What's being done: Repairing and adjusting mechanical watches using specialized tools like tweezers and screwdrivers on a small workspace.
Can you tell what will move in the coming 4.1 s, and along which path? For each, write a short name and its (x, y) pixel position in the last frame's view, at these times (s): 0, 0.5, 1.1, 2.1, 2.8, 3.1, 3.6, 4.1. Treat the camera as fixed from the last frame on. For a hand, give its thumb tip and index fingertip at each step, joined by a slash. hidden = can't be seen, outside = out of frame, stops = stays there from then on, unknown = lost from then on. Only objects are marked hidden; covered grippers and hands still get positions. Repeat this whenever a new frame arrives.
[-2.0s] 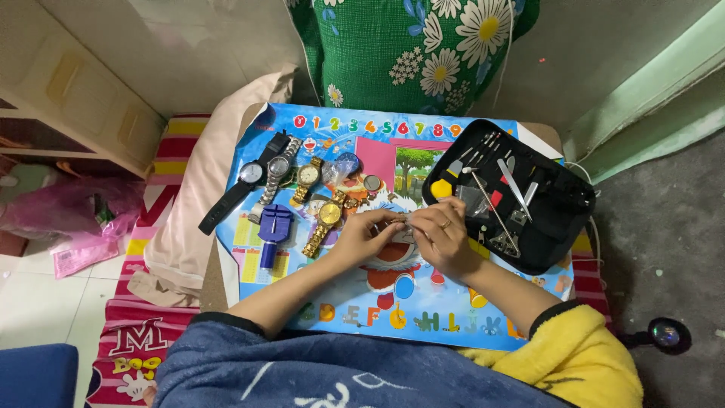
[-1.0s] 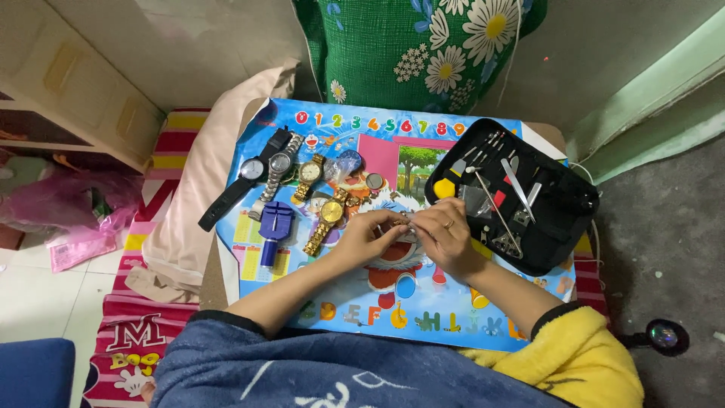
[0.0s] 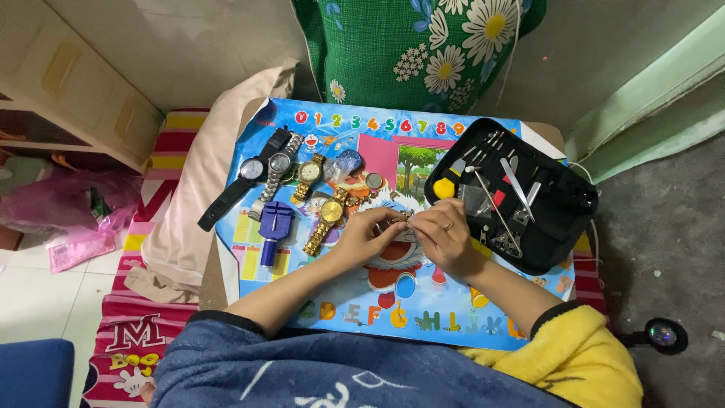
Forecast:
left hand: (403, 225)/(406, 219) (402, 226)/(407, 220) (404, 226)/(405, 222) (404, 227)/(405, 224) (405, 230)/(403, 226) (405, 230)/(402, 227) (404, 238)/(402, 232) (405, 238)/(402, 234)

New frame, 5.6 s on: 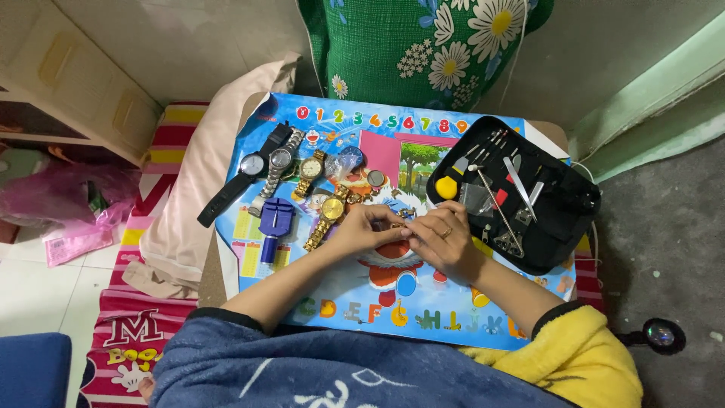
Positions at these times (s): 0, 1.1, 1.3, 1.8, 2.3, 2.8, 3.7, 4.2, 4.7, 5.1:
small gold watch case: (400, 226) (400, 224) (399, 224) (400, 223) (400, 225) (401, 226) (401, 226) (387, 194) (356, 168) (359, 170)
left hand: (408, 236)/(407, 228) (405, 233)/(405, 225) (406, 232)/(406, 225) (405, 232)/(405, 224) (406, 233)/(406, 225) (405, 234)/(404, 224) (408, 234)/(406, 225) (395, 197)/(400, 192) (364, 168)/(364, 162) (368, 169)/(366, 162)
right hand: (407, 226)/(405, 224) (407, 228)/(404, 224) (407, 228)/(403, 224) (406, 227)/(403, 222) (407, 228)/(404, 224) (408, 231)/(405, 225) (407, 228)/(406, 225) (417, 214)/(418, 217) (399, 177)/(394, 173) (393, 181)/(391, 177)

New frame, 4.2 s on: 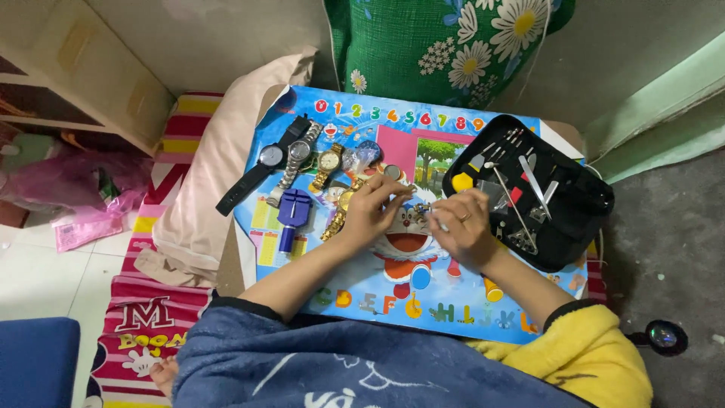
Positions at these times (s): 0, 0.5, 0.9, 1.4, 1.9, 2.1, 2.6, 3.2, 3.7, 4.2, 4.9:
small gold watch case: (401, 192) (371, 165) (375, 166) (385, 172) (387, 175) (386, 177) (386, 176) (389, 179) (402, 194) (404, 203) (403, 202)
left hand: (408, 194)/(414, 190) (379, 165)/(379, 159) (383, 166)/(381, 159) (394, 174)/(392, 166) (396, 177)/(396, 168) (397, 176)/(396, 166) (396, 177)/(395, 168) (398, 184)/(395, 175) (410, 199)/(412, 190) (412, 205)/(414, 198) (411, 206)/(412, 199)
right hand: (429, 212)/(430, 215) (410, 176)/(406, 172) (404, 180)/(402, 175) (406, 198)/(411, 195) (411, 182)/(414, 182) (414, 177)/(407, 177) (416, 181)/(406, 182) (400, 243)/(388, 243) (404, 240)/(394, 235) (409, 231)/(397, 228) (415, 228)/(406, 225)

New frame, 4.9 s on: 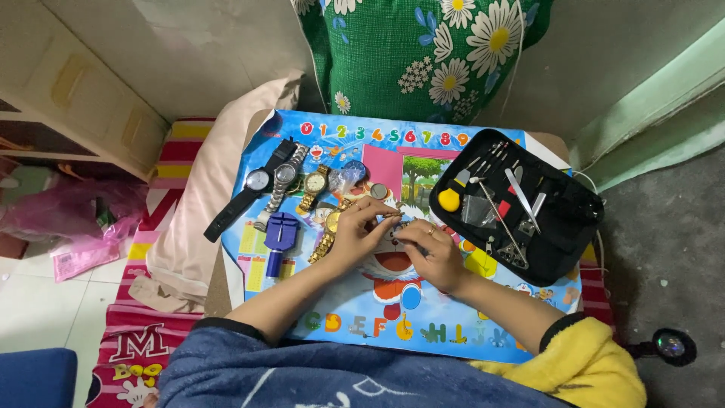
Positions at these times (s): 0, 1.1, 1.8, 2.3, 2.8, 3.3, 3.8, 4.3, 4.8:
small gold watch case: (391, 215) (391, 219) (393, 222) (408, 228) (407, 225) (405, 225) stops
left hand: (398, 218)/(399, 212) (398, 221)/(400, 216) (398, 221)/(401, 215) (403, 233)/(408, 230) (403, 231)/(406, 229) stops
right hand: (404, 240)/(394, 237) (406, 238)/(397, 237) (404, 241)/(398, 241) (420, 228)/(419, 227) (419, 226)/(415, 226) (412, 225)/(408, 225) (412, 223)/(406, 225) stops

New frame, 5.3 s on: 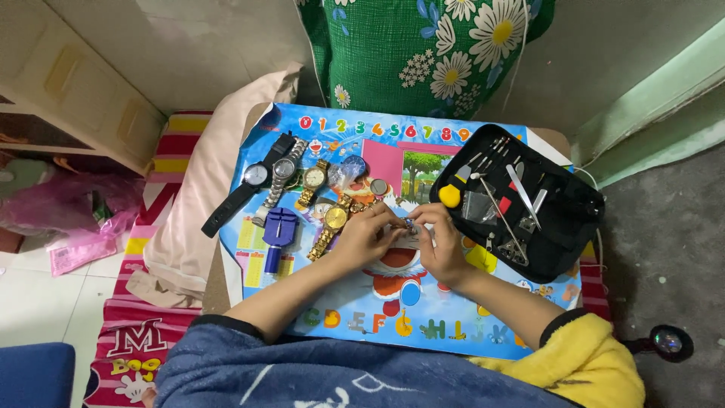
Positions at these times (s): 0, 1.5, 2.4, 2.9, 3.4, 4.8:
right hand: (419, 222)/(415, 228) (411, 221)/(405, 221) (410, 222)/(404, 221) (412, 221)/(406, 220) (418, 219)/(410, 219) (419, 220)/(416, 207)

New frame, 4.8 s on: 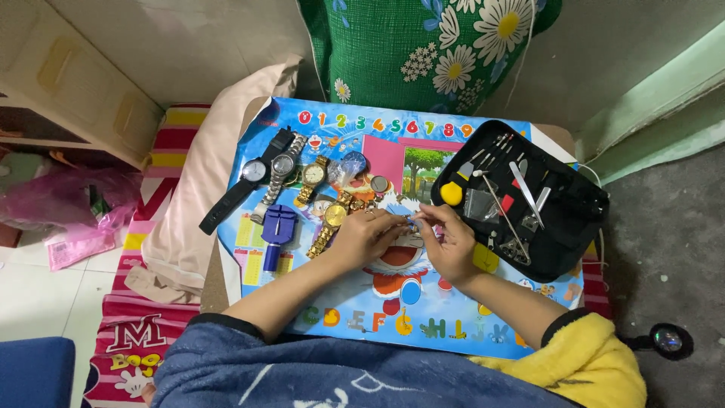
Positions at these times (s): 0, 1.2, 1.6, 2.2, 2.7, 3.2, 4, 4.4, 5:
small gold watch case: (409, 219) (385, 194) (386, 198) (402, 213) (405, 217) stops
left hand: (402, 228)/(405, 224) (386, 199)/(387, 193) (389, 198)/(392, 194) (407, 225)/(407, 217) (406, 231)/(409, 225) (405, 225)/(407, 219) stops
right hand: (419, 219)/(416, 205) (418, 216)/(412, 213) (411, 209)/(410, 216) (409, 207)/(408, 204) (409, 216)/(406, 216) (418, 223)/(411, 219) (419, 219)/(421, 218) (416, 225)/(416, 224) (416, 223)/(414, 225)

